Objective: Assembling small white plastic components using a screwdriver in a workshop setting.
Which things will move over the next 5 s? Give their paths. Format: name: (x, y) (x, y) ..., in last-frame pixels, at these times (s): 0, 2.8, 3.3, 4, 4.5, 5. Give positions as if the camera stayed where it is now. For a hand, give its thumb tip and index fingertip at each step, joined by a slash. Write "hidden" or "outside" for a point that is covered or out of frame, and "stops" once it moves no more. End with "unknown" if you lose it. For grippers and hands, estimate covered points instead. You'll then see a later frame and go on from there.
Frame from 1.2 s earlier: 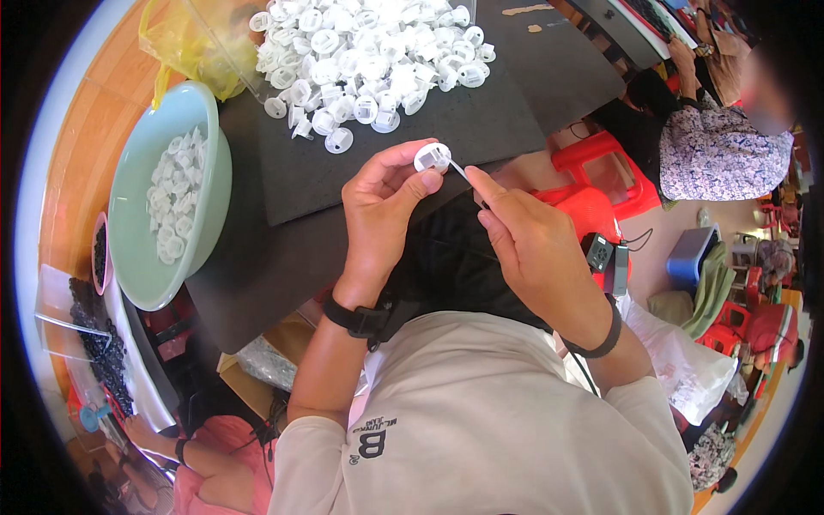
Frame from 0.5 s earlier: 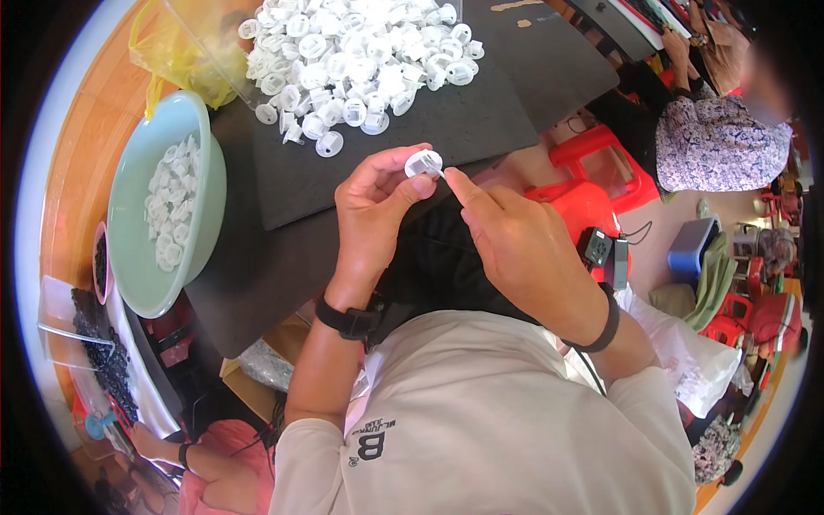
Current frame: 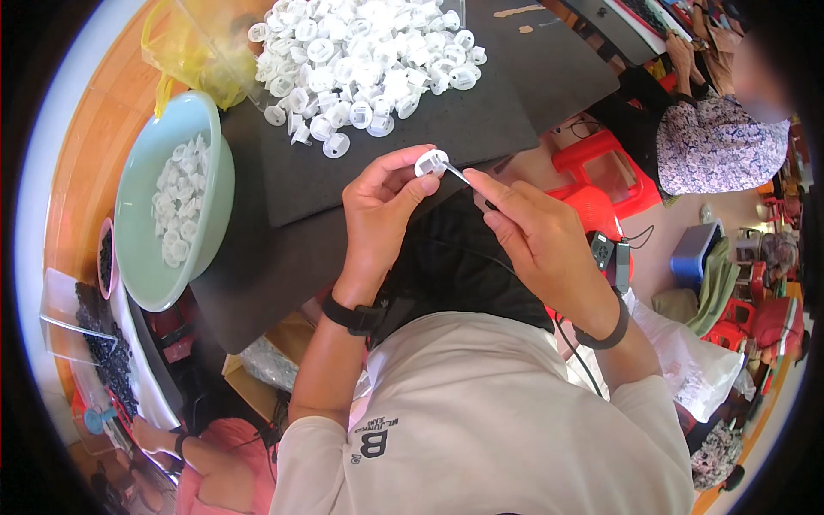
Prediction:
yellow-and-black handled screwdriver: (485, 198) hidden hidden (616, 61) (476, 172) (461, 153)
small round white plastic component: (336, 145) (336, 145) (336, 145) (336, 145) (338, 150) (427, 176)
left hand: (433, 179)/(427, 149) (687, 328)/(676, 320) (700, 365)/(688, 320) (328, 166)/(321, 148) (330, 154)/(328, 141) (410, 186)/(409, 171)

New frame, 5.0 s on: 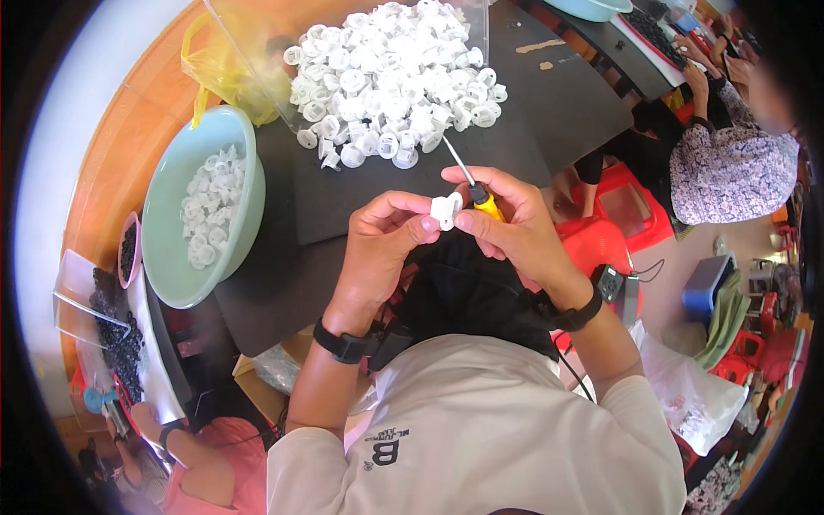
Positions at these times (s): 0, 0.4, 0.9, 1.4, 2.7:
yellow-and-black handled screwdriver: (476, 191) (478, 198) (490, 202) (485, 235) (486, 232)
small round white plastic component: (445, 210) (456, 232) (437, 209) (435, 205) (450, 219)
left hand: (429, 218)/(429, 204) (449, 245)/(453, 215) (442, 221)/(440, 194) (439, 224)/(433, 192) (452, 237)/(451, 204)
right hand: (460, 219)/(448, 177) (472, 231)/(449, 187) (490, 227)/(474, 189) (489, 250)/(472, 212) (497, 248)/(475, 217)

